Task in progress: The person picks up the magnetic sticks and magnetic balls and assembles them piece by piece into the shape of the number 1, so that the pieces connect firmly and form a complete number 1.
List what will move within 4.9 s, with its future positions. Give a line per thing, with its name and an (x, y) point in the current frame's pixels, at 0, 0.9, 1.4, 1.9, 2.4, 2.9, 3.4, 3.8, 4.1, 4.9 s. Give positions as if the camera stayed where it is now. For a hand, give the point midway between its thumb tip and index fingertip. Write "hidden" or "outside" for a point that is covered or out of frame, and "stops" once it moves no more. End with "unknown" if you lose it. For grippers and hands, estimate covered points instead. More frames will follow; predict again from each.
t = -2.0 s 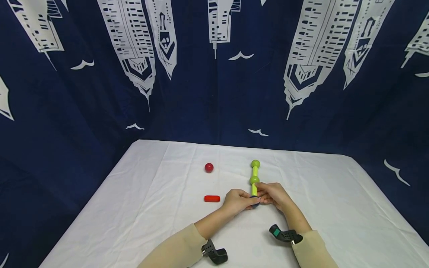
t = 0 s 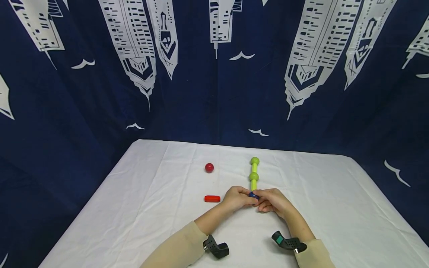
red magnetic stick: (212, 199) (212, 199) (212, 199) (214, 198) (214, 197) (218, 196) (224, 198) (235, 203) (244, 208) (253, 212)
left hand: (260, 198) (239, 192) (225, 193) (221, 200) (221, 200) (224, 197) (233, 195) (243, 200) (252, 206) (259, 209)

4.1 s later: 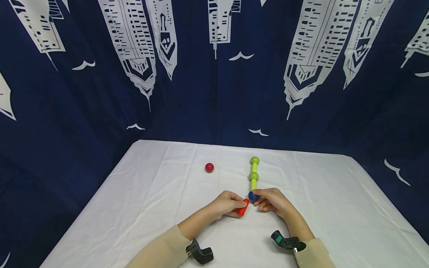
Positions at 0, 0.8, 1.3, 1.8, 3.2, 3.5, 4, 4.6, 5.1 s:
blue magnetic ball: (253, 197) (253, 196) (253, 196) (253, 196) (252, 188) stops
red magnetic stick: (244, 207) (253, 211) (254, 210) (253, 210) (252, 201) stops
left hand: (251, 205) (259, 208) (260, 207) (259, 207) (258, 198) (259, 197) (259, 198) (254, 196) (237, 181)

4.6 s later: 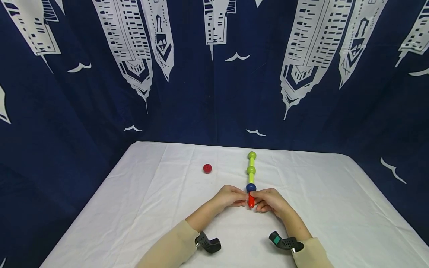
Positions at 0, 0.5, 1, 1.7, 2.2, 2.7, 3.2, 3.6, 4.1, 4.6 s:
red magnetic ball: (207, 168) (207, 168) (207, 168) (207, 168) (207, 168) (216, 177) (230, 190) (236, 198) (245, 211) (248, 215)
left hand: (252, 197) (235, 181) (214, 162) (215, 167) (215, 168) (223, 176) (237, 190) (243, 199) (251, 211) (256, 212)

